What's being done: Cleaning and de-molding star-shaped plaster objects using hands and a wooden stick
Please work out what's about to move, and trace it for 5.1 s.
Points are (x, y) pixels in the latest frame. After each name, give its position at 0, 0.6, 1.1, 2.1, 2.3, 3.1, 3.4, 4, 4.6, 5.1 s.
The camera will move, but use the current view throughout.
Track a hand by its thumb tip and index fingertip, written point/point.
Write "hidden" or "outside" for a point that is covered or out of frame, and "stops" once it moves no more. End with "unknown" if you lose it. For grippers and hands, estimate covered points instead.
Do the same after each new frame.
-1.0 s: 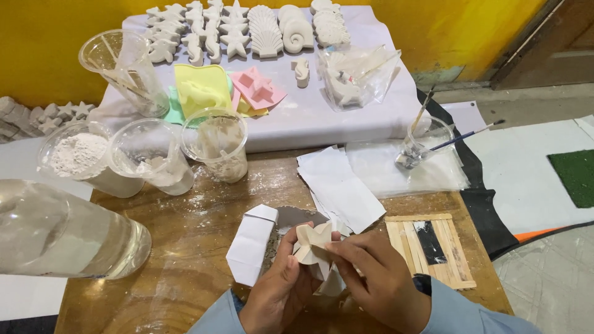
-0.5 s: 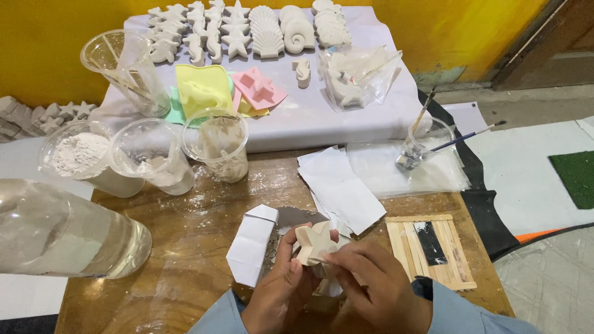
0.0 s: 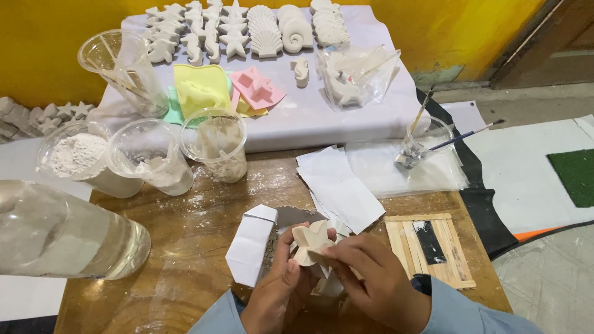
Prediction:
white plaster star: (313, 243) (307, 244) (304, 241) (300, 239) (301, 239) (296, 248) (297, 247) (295, 247) (301, 249) (302, 251)
small wooden stick: (319, 254) (322, 248) (315, 268) (323, 258) (323, 255) (310, 267) (316, 258) (324, 244) (323, 241) (325, 238)
left hand: (293, 260)/(309, 227) (284, 258)/(306, 226) (278, 257)/(300, 222) (275, 256)/(295, 220) (276, 257)/(299, 220) (264, 236)/(305, 225) (263, 236)/(304, 223) (261, 239)/(302, 222) (269, 245)/(302, 222) (273, 248)/(307, 226)
right hand: (334, 262)/(326, 249) (341, 249)/(333, 242) (332, 266)/(326, 262) (329, 277)/(325, 271) (337, 257)/(334, 248) (337, 259)/(323, 261) (341, 252)/(327, 252) (337, 252)/(333, 240) (336, 247)/(331, 235) (342, 244)/(337, 235)

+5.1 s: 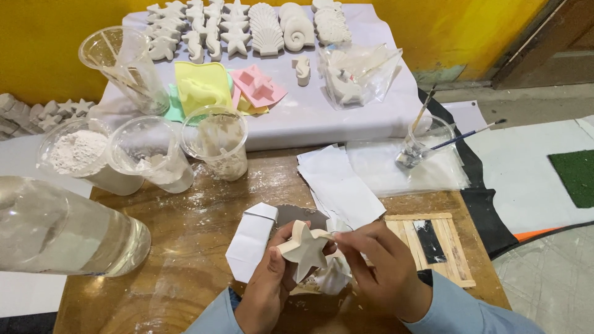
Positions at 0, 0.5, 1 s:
white plaster star: (303, 250) (308, 262) (308, 263)
small wooden stick: (327, 237) (330, 252) (335, 254)
left hand: (274, 247)/(308, 224) (282, 241)/(321, 241) (282, 243)/(321, 239)

